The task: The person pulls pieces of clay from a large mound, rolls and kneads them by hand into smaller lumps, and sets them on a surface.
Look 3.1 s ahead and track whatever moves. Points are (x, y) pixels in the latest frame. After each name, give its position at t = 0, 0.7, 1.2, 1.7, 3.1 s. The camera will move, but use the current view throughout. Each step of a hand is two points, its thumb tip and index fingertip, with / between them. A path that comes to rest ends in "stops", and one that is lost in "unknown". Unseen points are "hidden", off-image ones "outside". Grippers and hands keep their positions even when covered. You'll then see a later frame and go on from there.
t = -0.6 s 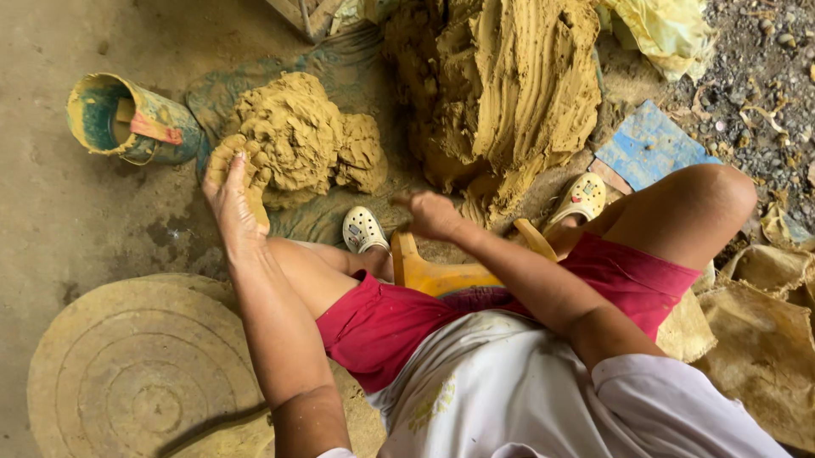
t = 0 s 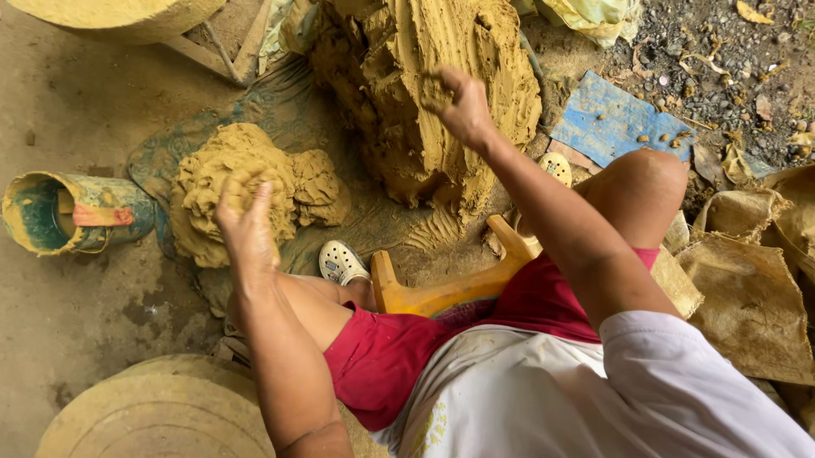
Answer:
small ochre clay lump: hidden hidden (374, 18) (433, 126) (430, 184)
left hand: (271, 183)/(262, 172) (377, 182)/(362, 163) (359, 177)/(343, 159) (415, 149)/(374, 93) (415, 203)/(390, 151)

